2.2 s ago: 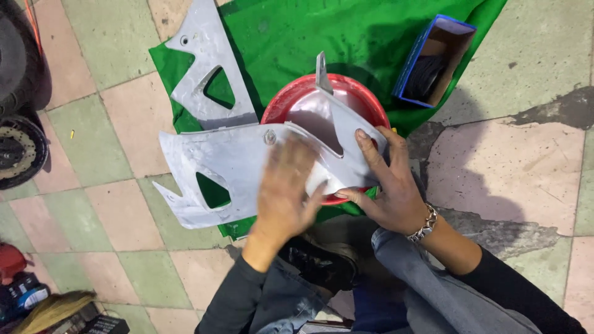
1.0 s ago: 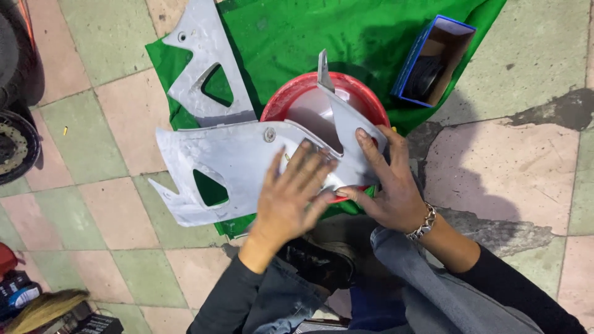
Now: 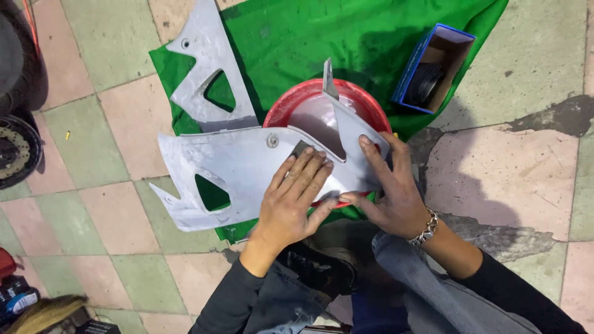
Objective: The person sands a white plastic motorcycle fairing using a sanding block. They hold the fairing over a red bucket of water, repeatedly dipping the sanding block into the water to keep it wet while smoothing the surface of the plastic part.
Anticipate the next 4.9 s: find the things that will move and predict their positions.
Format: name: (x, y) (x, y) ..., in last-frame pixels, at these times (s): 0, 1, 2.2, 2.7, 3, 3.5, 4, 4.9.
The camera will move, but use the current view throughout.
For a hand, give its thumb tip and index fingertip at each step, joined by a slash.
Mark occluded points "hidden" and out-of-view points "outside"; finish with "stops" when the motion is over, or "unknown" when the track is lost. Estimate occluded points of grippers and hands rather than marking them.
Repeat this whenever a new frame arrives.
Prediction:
white plastic motorcycle fairing with mounting tab: (269, 167) (278, 167) (273, 167) (270, 177) (269, 160) (258, 187) (264, 180) (286, 239)
dark gray sandpaper piece: (302, 151) (274, 136) hidden hidden hidden (300, 190) (315, 183) (314, 173)
left hand: (341, 200)/(334, 162) (311, 175)/(297, 139) (333, 203)/(345, 190) (335, 198)/(341, 186) (310, 237)/(323, 211) (317, 210)/(294, 171) (293, 191)/(251, 133) (290, 205)/(259, 191)
right hand: (340, 195)/(361, 137) (343, 195)/(362, 140) (336, 188)/(323, 136) (335, 195)/(319, 138) (337, 174)/(329, 141) (312, 206)/(302, 175) (344, 187)/(325, 175) (311, 226)/(308, 166)

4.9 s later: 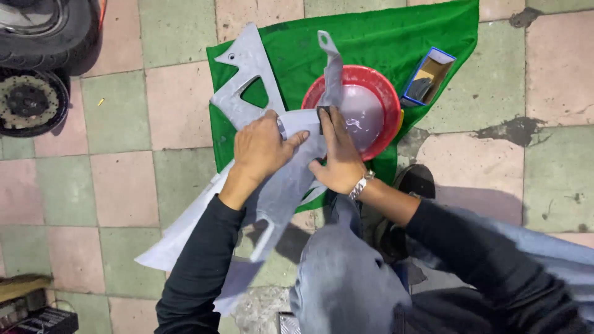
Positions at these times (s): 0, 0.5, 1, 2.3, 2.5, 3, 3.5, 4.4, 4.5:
white plastic motorcycle fairing with mounting tab: (292, 172) (302, 183) (307, 153) (287, 161) (287, 161) (288, 157) (284, 152) stops
dark gray sandpaper piece: (324, 114) (323, 134) (339, 107) (319, 118) (308, 126) (321, 111) (316, 115) (315, 112) (320, 106)
left hand: (303, 136)/(276, 130) (311, 168)/(280, 151) (311, 153)/(274, 139) (327, 167)/(320, 149) (330, 166)/(323, 149) (323, 163)/(321, 146) (317, 158)/(321, 139) (315, 156)/(314, 138) (318, 157)/(314, 137)
right hand: (314, 162)/(321, 108) (332, 148)/(322, 126) (349, 121)/(338, 103) (322, 127)/(315, 118) (310, 138)/(306, 128) (322, 122)/(320, 111) (317, 126)/(312, 115) (316, 126)/(310, 112) (323, 117)/(318, 104)

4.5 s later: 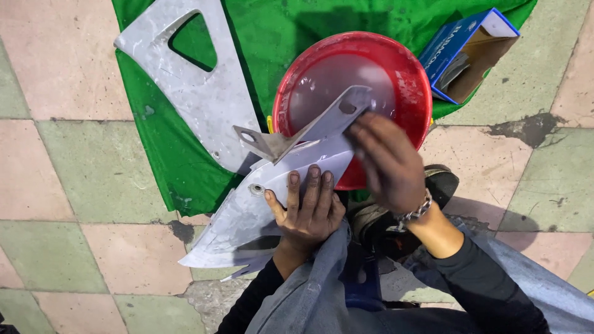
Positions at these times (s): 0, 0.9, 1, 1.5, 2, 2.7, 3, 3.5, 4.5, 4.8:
dark gray sandpaper piece: (355, 130) (357, 132) (350, 143) (362, 123) (365, 122) (365, 121) (363, 130) (361, 133) (354, 140) (359, 138)
right hand: (357, 150)/(353, 127) (357, 148)/(351, 129) (339, 172)/(334, 154) (365, 137)/(362, 117) (372, 136)/(367, 115) (369, 141)/(361, 121) (368, 145)/(359, 125) (367, 140)/(360, 124) (361, 154)/(347, 138) (370, 150)/(355, 133)

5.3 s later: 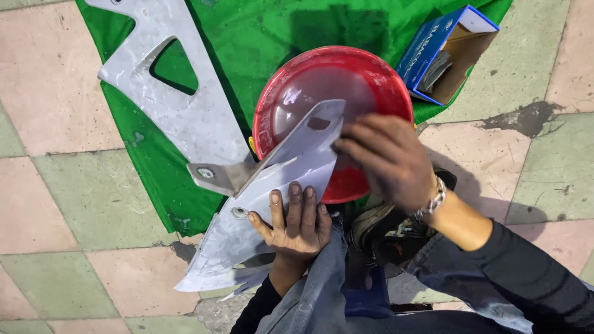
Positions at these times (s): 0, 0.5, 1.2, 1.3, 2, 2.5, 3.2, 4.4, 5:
dark gray sandpaper piece: (341, 147) (351, 145) (350, 148) (348, 151) (343, 153) (339, 155) (329, 165) (331, 168) (358, 154)
right hand: (352, 156)/(338, 140) (359, 156)/(339, 145) (354, 164)/(337, 153) (360, 161)/(341, 153) (371, 141)/(357, 124) (331, 163)/(326, 139) (323, 146)/(327, 161) (330, 144)/(330, 163) (339, 156)/(350, 144)

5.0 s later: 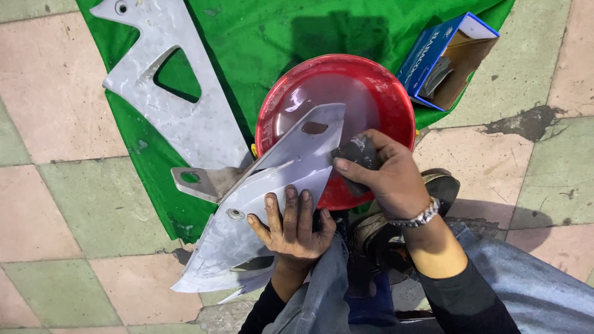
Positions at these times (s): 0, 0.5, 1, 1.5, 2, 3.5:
dark gray sandpaper piece: (355, 160) (351, 156) (353, 157) (352, 153) (355, 156) (352, 172)
left hand: (325, 208)/(310, 189) (320, 199)/(319, 182) stops
right hand: (337, 162)/(348, 150) (330, 149)/(343, 149) (325, 153)/(340, 155) (331, 149)/(346, 152) (334, 150)/(347, 168) (329, 165)/(343, 181)

